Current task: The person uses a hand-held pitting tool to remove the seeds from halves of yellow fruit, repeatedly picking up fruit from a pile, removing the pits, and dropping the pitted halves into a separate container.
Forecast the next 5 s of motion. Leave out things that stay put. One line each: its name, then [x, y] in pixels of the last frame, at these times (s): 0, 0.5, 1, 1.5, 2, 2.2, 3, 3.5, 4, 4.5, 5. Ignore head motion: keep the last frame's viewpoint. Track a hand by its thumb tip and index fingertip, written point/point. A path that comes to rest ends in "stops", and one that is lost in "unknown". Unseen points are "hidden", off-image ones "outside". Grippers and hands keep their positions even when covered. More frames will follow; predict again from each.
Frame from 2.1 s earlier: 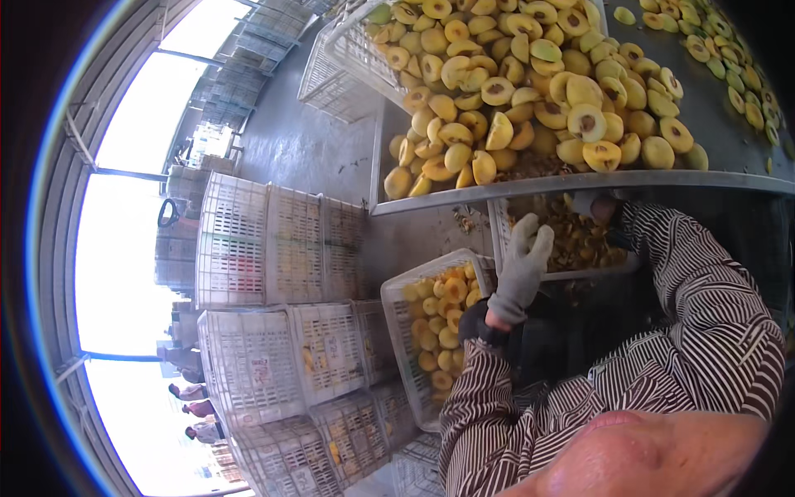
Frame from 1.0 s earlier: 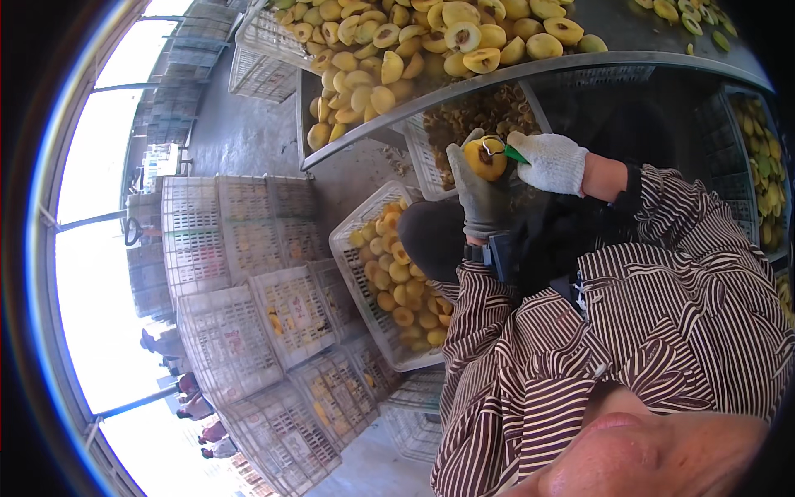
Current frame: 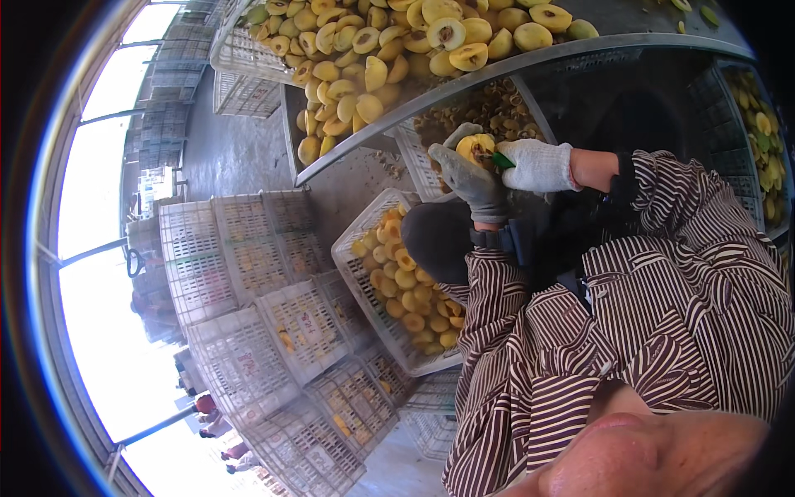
green-handled pitting tool: [499, 159] [501, 166] [538, 131] [556, 148] [529, 146] [545, 148] [499, 98] [503, 127] [490, 143] [490, 156] [487, 161]
yellow peach half: [477, 152] [481, 147] [380, 196] hidden hidden hidden hidden hidden hidden hidden hidden
large yellow peach half: [375, 73] [375, 73] [375, 73] [375, 73] [375, 73] [383, 70] [470, 125] [461, 139] [468, 147] stops
left hand: [450, 150]/[467, 129] [450, 143]/[474, 132] [369, 196]/[362, 190] [464, 303]/[456, 298] [390, 96]/[359, 92] [396, 84]/[374, 78] [473, 143]/[468, 124] [439, 142]/[469, 127] [457, 144]/[456, 132] [474, 144]/[449, 134] [454, 145]/[438, 137]
right hand: [506, 177]/[501, 165] [515, 185]/[517, 186] [542, 135]/[543, 131] [565, 156]/[563, 146] [534, 157]/[532, 142] [544, 160]/[543, 146] [486, 106]/[483, 115] [500, 141]/[507, 129] [498, 156]/[499, 144] [495, 175]/[496, 172] [489, 181]/[493, 175]

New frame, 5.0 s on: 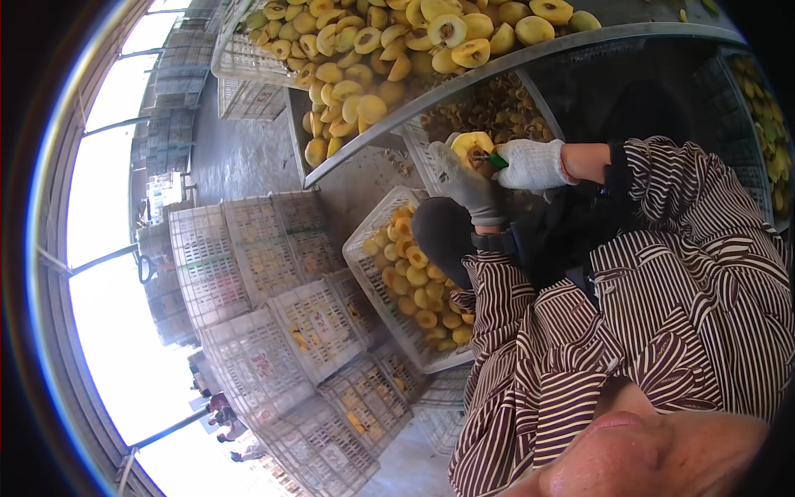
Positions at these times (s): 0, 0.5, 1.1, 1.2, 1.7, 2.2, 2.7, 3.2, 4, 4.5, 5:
green-handled pitting tool: [496, 160] [501, 155] [504, 158] [502, 159] [503, 160] [500, 158] [511, 131] [537, 95] [519, 95] [515, 131] [514, 151]
large yellow peach half: [472, 150] [478, 152] [479, 143] [476, 142] [485, 142] [450, 132] hidden hidden hidden hidden hidden
pale peach half with dark pit: [447, 31] [447, 31] [447, 31] [447, 31] [447, 31] [447, 31] [447, 31] [448, 32] [498, 120] [398, 241] [288, 440]
left hand: [462, 146]/[445, 137] [449, 138]/[470, 130] [460, 139]/[455, 127] [451, 143]/[457, 130] [463, 127]/[471, 124] [472, 140]/[428, 127] [400, 260]/[395, 261] [454, 40]/[435, 38] [516, 144]/[486, 111] [382, 207]/[412, 181] [275, 446]/[280, 423]
right hand: [498, 181]/[503, 175] [510, 168]/[518, 152] [508, 177]/[500, 158] [510, 179]/[501, 164] [514, 182]/[518, 180] [506, 180]/[510, 174] [519, 137]/[518, 128] [533, 110]/[535, 93] [502, 111]/[504, 114] [506, 145]/[509, 145] [512, 170]/[518, 167]

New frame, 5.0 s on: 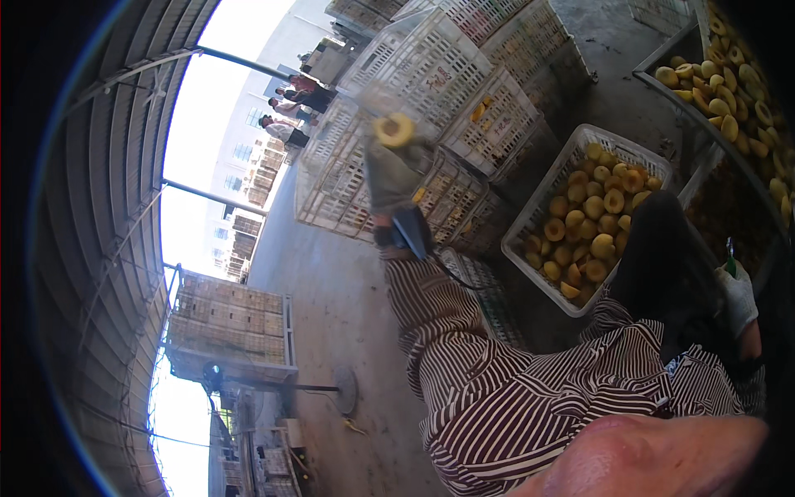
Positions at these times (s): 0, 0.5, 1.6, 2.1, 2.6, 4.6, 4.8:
green-handled pitting tool: [730, 265] [731, 293] [727, 322] [751, 252] [736, 264] [737, 274] [737, 278]
yellow peach half: hidden hidden hidden [728, 144] [740, 243] hidden hidden
left hand: [368, 119]/[397, 115] [623, 71]/[621, 67] [698, 86]/[692, 77] [720, 123]/[732, 147] [742, 228]/[750, 233] [674, 137]/[652, 126] [717, 141]/[699, 117]
right hand: [717, 267]/[720, 272] [719, 298]/[722, 301] [718, 320]/[721, 313] [744, 257]/[750, 252] [730, 273]/[736, 269] [734, 284]/[740, 281] [733, 286]/[740, 283]

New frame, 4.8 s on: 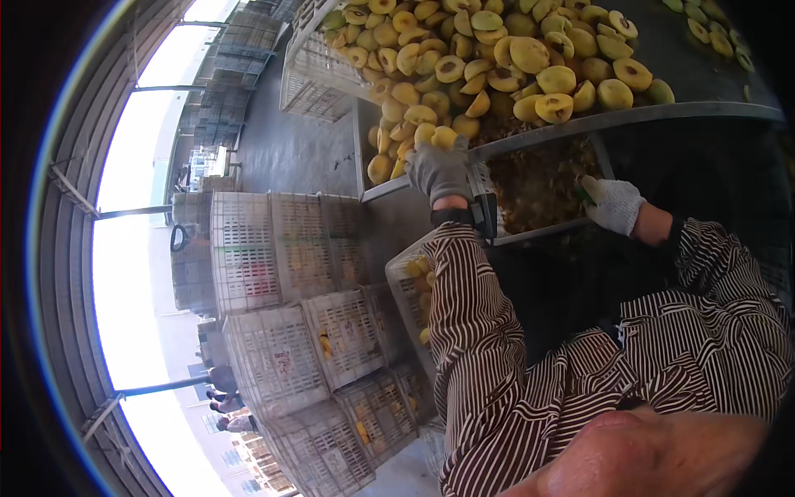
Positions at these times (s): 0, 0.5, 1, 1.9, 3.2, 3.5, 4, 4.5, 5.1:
green-handled pitting tool: [584, 195] [582, 155] [577, 160] [566, 193] [564, 213] [558, 199] [580, 199] [591, 206] [553, 181]
yellow peach half: [443, 138] [540, 146] [564, 176] [545, 188] [546, 187] [460, 207] hidden hidden hidden
yellow peach half: [425, 134] [425, 134] [425, 134] [425, 134] [425, 134] [425, 134] [425, 134] [412, 143] [535, 178]
left hand: [457, 148]/[429, 155] [538, 164]/[528, 140] [561, 190]/[557, 178] [544, 179]/[535, 164] [516, 172]/[544, 169] [476, 204]/[427, 208] [429, 165]/[401, 163] [396, 139]/[411, 135] [534, 173]/[531, 154]
right hand: [589, 204]/[590, 190] [579, 142]/[561, 156] [568, 174]/[560, 175] [571, 207]/[572, 193] [570, 237]/[574, 236] [568, 218]/[564, 217] [587, 206]/[584, 194] [592, 214]/[591, 195] [555, 197]/[553, 179]

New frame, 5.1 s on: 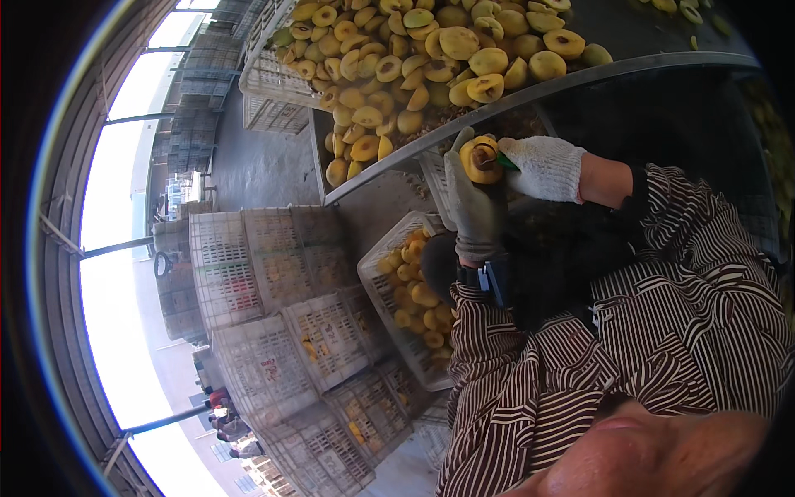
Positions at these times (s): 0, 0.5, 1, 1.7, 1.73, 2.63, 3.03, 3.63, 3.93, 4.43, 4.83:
green-handled pitting tool: [504, 160] [498, 176] [503, 187] hidden hidden [550, 186] [516, 151] [506, 158] [505, 165] [505, 176] [509, 182]
yellow peach half: [481, 159] [480, 165] [490, 168] [389, 249] [389, 249] hidden hidden hidden hidden hidden hidden
yellow peach half: [364, 148] [364, 148] [364, 148] [364, 148] [364, 148] [368, 118] [474, 144] [487, 153] [487, 158] [488, 165] [501, 167]
left hand: [475, 153]/[473, 135] [473, 162]/[473, 143] [496, 156]/[479, 144] [385, 229]/[383, 225] [386, 239]/[384, 238] [383, 125]/[372, 120] [497, 160]/[471, 133] [490, 152]/[477, 133] [478, 152]/[477, 138] [484, 159]/[477, 142] [467, 146]/[501, 148]
right hand: [508, 175]/[504, 158] [505, 195]/[501, 186] [512, 208]/[514, 206] [533, 184]/[528, 174] [537, 184]/[533, 172] [551, 194]/[547, 178] [524, 167]/[526, 149] [514, 174]/[512, 154] [515, 180]/[510, 163] [511, 196]/[515, 191] [517, 204]/[524, 205]

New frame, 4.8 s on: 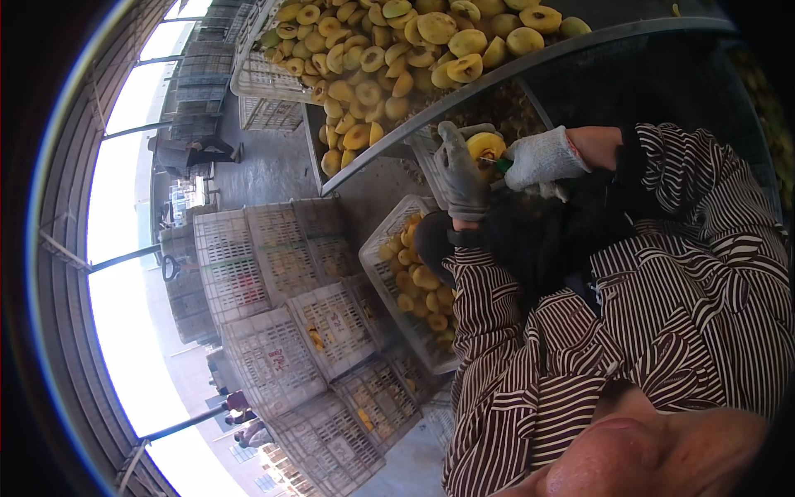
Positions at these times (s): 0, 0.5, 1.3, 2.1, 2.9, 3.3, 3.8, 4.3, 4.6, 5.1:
green-handled pitting tool: [502, 164] [508, 163] [577, 126] [587, 129] [551, 161] [569, 159] [537, 180] [515, 136] [501, 135] [499, 150]
yellow peach half: [486, 148] [475, 139] [426, 320] hidden hidden hidden hidden hidden hidden hidden
yellow peach half: hidden hidden hidden hidden hidden hidden [379, 57] [389, 102] [446, 146] [474, 156]
left hand: [448, 128]/[489, 128] [440, 132]/[471, 122] [418, 318]/[413, 327] [443, 300]/[441, 301] [367, 148]/[362, 145] [375, 102]/[367, 104] [390, 75]/[377, 68] [385, 97]/[391, 85] [446, 152]/[445, 129] [464, 150]/[468, 132]
right hand: [512, 187]/[520, 187] [518, 186]/[520, 181] [579, 134]/[577, 128] [590, 140]/[584, 124] [560, 170]/[559, 160] [578, 171]/[574, 158] [546, 192]/[547, 176] [513, 152]/[512, 133] [509, 150]/[507, 134] [511, 161]/[506, 143]

